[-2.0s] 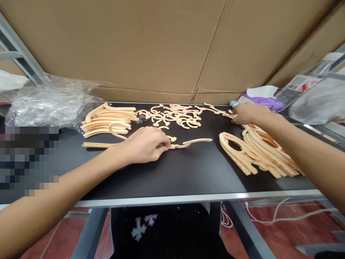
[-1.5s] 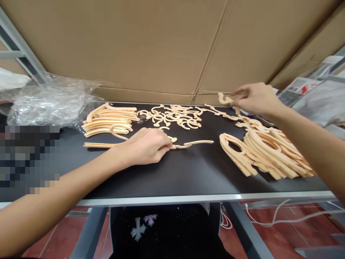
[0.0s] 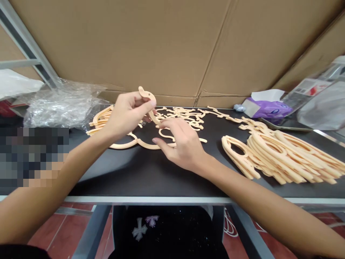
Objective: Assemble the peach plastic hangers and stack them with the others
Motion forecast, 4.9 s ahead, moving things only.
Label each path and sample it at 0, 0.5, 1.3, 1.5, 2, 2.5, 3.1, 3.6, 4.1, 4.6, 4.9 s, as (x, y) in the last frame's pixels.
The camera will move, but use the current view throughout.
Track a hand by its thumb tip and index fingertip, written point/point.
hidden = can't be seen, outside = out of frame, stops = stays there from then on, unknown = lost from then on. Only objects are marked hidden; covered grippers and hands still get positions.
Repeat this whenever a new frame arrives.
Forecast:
peach folding hanger: (139, 142) (145, 134) (159, 114) (163, 119) (171, 126) (168, 135) (167, 137) stops
small peach hanger end clip: (150, 101) (137, 110) (145, 117) (152, 123) (130, 108) (122, 144) (127, 149) (129, 148) (128, 148) (127, 150) (127, 150)
left hand: (158, 103)/(154, 109) (139, 114)/(133, 121) (151, 124)/(144, 129) (155, 129)/(149, 135) (138, 114)/(134, 119) (127, 148)/(124, 150) (133, 150)/(128, 155) (133, 149)/(133, 148) (131, 149)/(131, 148) (131, 151)/(131, 149) (131, 152)/(132, 150)
right hand: (157, 139)/(156, 131) (158, 141)/(159, 143) (168, 125)/(166, 118) (159, 131)/(160, 119) (164, 126)/(172, 131) (169, 135)/(168, 132) (169, 135)/(167, 134) (169, 135)/(167, 134) (169, 136)/(167, 136) stops

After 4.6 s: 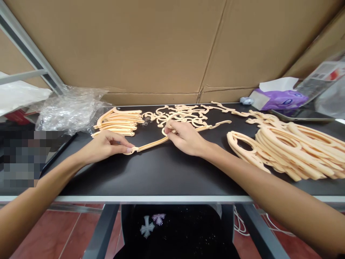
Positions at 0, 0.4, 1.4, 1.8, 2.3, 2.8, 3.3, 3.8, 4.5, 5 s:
peach folding hanger: (168, 136) (167, 136) (167, 135) (167, 134) (158, 92) (166, 104) (166, 105) (174, 93) (150, 124) (151, 139)
small peach hanger end clip: (130, 150) (130, 151) (134, 148) (129, 145) (111, 134) (116, 136) (116, 137) (102, 126) (123, 144) (134, 145)
left hand: (133, 151)/(134, 150) (134, 152)/(135, 150) (134, 148)/(135, 150) (130, 144)/(132, 145) (118, 133)/(117, 132) (122, 136)/(121, 135) (123, 138)/(120, 135) (125, 149)/(123, 150) (135, 152)/(131, 140) (128, 149)/(132, 148)
right hand: (171, 134)/(169, 136) (172, 134)/(167, 136) (172, 132)/(167, 133) (168, 129)/(164, 128) (177, 108)/(177, 112) (210, 84)/(195, 95) (190, 101)/(191, 105) (199, 95)/(205, 103) (175, 106)/(182, 118) (172, 122)/(178, 128)

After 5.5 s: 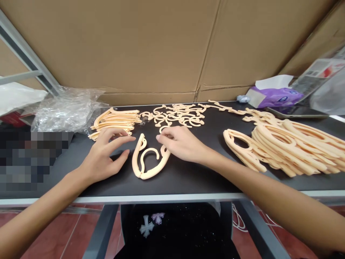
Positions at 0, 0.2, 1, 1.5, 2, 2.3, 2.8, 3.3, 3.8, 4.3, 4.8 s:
peach folding hanger: (149, 160) (148, 160) (141, 158) (142, 159) (191, 172) (246, 144) (250, 147) (241, 145) stops
left hand: (127, 149)/(135, 140) (131, 154)/(136, 149) (133, 154)/(140, 148) (130, 149)/(137, 143) (131, 151)/(137, 144) (132, 152)/(138, 145) stops
right hand: (159, 138)/(162, 147) (154, 145)/(158, 151) (149, 156)/(149, 149) (155, 174)/(150, 154) (211, 191)/(204, 163) (265, 158)/(274, 138) (264, 155)/(275, 140) (252, 139)/(260, 132) (221, 139)/(221, 127) (222, 138)/(227, 132) (215, 134)/(218, 123)

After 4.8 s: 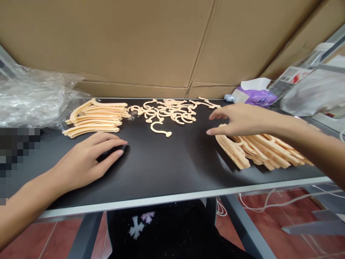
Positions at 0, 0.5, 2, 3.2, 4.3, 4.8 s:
peach hanger hook: (159, 129) (153, 128) (163, 115) (146, 133) (129, 120) (127, 120)
curved peach hanger arm: hidden hidden (145, 131) hidden (160, 132) (159, 123)
left hand: (119, 153)/(127, 144) (121, 154)/(127, 147) (137, 138)/(142, 139) (148, 133)/(148, 131) (143, 125)/(140, 130) (142, 126)/(138, 129)
right hand: (207, 131)/(209, 121) (157, 138)/(159, 138) (167, 119)/(161, 122) (152, 143)/(150, 141) (163, 132)/(165, 131) (165, 116)/(161, 121)

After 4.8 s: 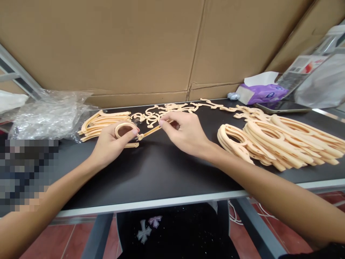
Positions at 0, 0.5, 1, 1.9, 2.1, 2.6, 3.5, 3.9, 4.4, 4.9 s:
peach hanger hook: (128, 128) (136, 137) (136, 140) (144, 150) (145, 150) (146, 152) (144, 146) (137, 141) (143, 128) (148, 121)
curved peach hanger arm: (157, 129) (162, 123) (172, 121) (165, 137) (166, 142) (164, 145) (164, 133) (165, 140) (175, 133) (178, 135)
curved peach hanger arm: (124, 145) (124, 145) (124, 145) (124, 145) (124, 145) (124, 145) (124, 145) (124, 145) (124, 145) (122, 152)
left hand: (141, 133)/(139, 135) (150, 144)/(150, 148) (148, 144)/(147, 148) (146, 153)/(152, 154) (147, 152)/(153, 155) (147, 152)/(152, 154) (145, 147)/(149, 149) (144, 143)/(146, 141) (139, 143)/(139, 139) (139, 140)/(140, 132)
right hand: (162, 122)/(159, 126) (157, 115)/(163, 120) (162, 133)/(161, 134) (158, 141)/(156, 147) (160, 144)/(155, 150) (157, 146)/(157, 151) (159, 138)/(159, 144) (164, 119)/(161, 108) (155, 140)/(154, 141) (158, 137)/(156, 140)

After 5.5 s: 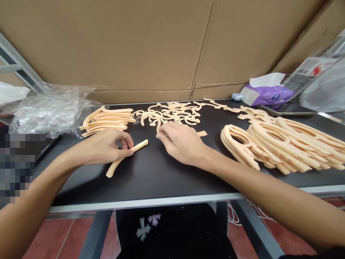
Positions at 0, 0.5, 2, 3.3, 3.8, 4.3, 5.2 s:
peach hanger hook: (153, 117) (153, 116) (157, 121) (156, 123) (156, 124) (154, 127) (157, 120)
curved peach hanger arm: (126, 154) (132, 149) (139, 140) (140, 141) (140, 142) (138, 141) (138, 138)
left hand: (134, 152)/(131, 152) (142, 145)/(147, 144) (143, 144)/(143, 140) (144, 146)/(146, 140) (143, 146)/(146, 139) (143, 143)/(143, 138) (140, 140)/(140, 135)
right hand: (161, 135)/(160, 138) (163, 133)/(161, 136) (166, 140)/(166, 144) (163, 143)/(164, 147) (164, 143)/(164, 148) (163, 142)/(166, 151) (166, 138)/(169, 146)

